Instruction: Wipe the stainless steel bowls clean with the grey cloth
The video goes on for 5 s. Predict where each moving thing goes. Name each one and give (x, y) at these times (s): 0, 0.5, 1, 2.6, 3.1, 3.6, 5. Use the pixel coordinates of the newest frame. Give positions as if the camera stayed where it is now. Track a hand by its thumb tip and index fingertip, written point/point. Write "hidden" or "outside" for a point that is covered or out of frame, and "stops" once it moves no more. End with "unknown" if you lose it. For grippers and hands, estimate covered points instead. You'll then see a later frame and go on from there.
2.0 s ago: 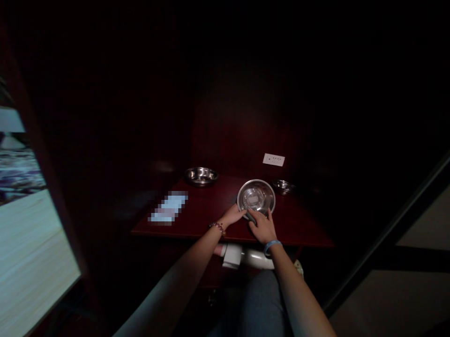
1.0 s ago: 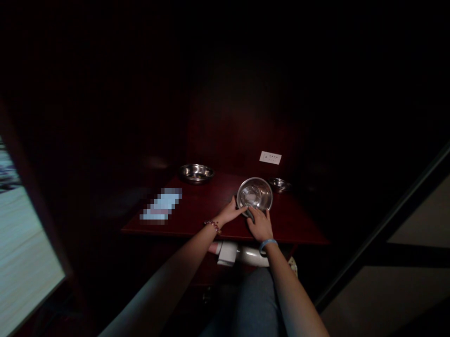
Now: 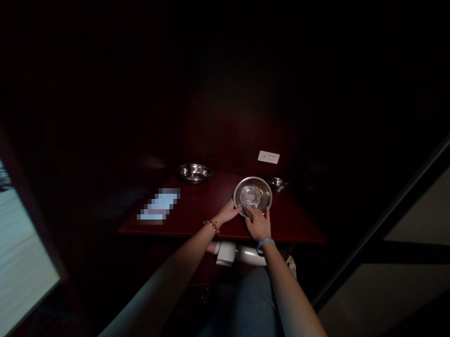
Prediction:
grey cloth: (249, 213) (255, 208) (253, 194) (257, 203) (252, 219) (260, 208) (246, 213)
left hand: (242, 208)/(243, 198) (241, 206)/(241, 196) (240, 206)/(242, 196) (239, 207)/(242, 197) (238, 206)/(241, 198) (241, 206)/(241, 196) (235, 201)/(239, 206)
right hand: (248, 217)/(245, 208) (255, 213)/(254, 203) (252, 201)/(253, 188) (252, 212)/(252, 200) (250, 206)/(244, 206) (264, 206)/(258, 207) (247, 214)/(243, 206)

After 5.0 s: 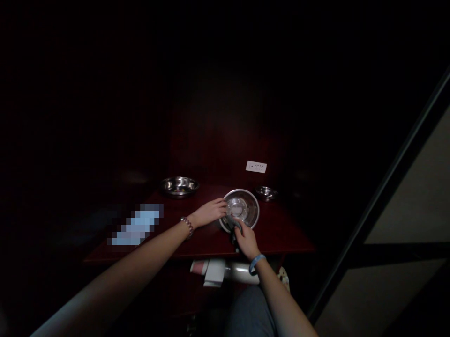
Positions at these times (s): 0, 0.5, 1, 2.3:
plain stainless steel bowl: (239, 211) (237, 199) (231, 212) (229, 210)
grey cloth: (236, 227) (282, 222) (219, 214) (248, 205)
left hand: (223, 215)/(228, 220) (230, 221)/(231, 218) (216, 212)/(217, 214) (214, 200)/(223, 196)
right hand: (237, 228)/(232, 220) (280, 229)/(288, 215) (227, 234)/(215, 214) (247, 216)/(250, 200)

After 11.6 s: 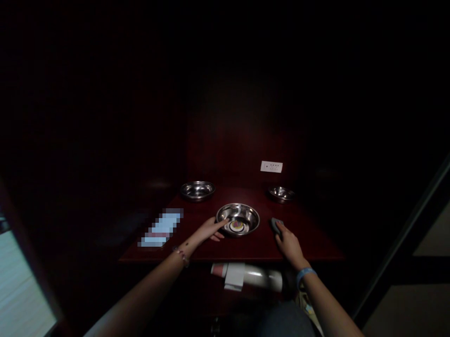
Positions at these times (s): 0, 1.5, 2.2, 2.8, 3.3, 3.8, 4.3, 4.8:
steel bowl with colourful sticker: (238, 219) (247, 208) stops
grey cloth: (276, 227) (241, 224) (246, 229) (246, 227) (245, 227) (250, 226) stops
left hand: (229, 220)/(226, 219) (238, 211)/(235, 202) (240, 213)/(239, 205) (240, 213)/(238, 204) (240, 214)/(241, 205) (244, 215)/(239, 204) (241, 218)/(243, 207) (238, 214)/(237, 201)
right hand: (277, 235)/(275, 222) (240, 229)/(240, 218) (243, 234)/(240, 220) (244, 235)/(242, 220) (245, 235)/(241, 219) (247, 233)/(246, 220) (246, 236)/(243, 221) (249, 232)/(245, 222)

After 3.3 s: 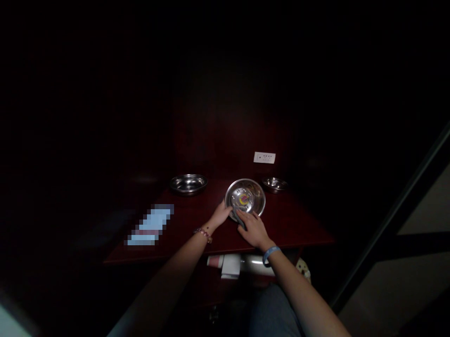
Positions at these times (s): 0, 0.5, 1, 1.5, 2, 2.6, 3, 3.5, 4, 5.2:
grey cloth: (240, 219) (245, 217) (243, 220) (244, 219) (243, 220) (245, 219) (245, 220) (246, 219) (249, 214) (245, 220)

